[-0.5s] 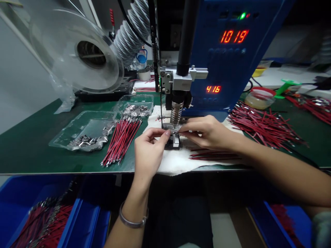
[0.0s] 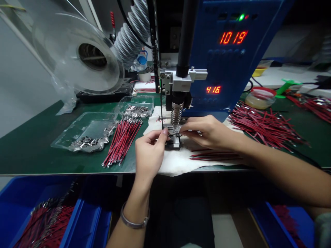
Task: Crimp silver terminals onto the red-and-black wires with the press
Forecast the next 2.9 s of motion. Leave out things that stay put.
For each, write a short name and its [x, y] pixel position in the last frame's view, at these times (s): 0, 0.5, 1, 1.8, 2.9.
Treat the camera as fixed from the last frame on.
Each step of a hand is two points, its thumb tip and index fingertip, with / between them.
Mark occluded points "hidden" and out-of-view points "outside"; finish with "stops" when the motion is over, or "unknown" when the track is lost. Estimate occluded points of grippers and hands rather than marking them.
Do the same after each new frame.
small silver terminal: [171, 133] [171, 133] [171, 133] [170, 133] [174, 139]
left hand: [169, 131]/[170, 136] [168, 130]/[170, 136] [169, 131]/[170, 137] [169, 131]/[169, 138] [175, 148]/[176, 145]
right hand: [186, 135]/[181, 135] [186, 135]/[181, 135] [186, 136]/[181, 136] [186, 136]/[181, 136] [189, 141]/[186, 141]

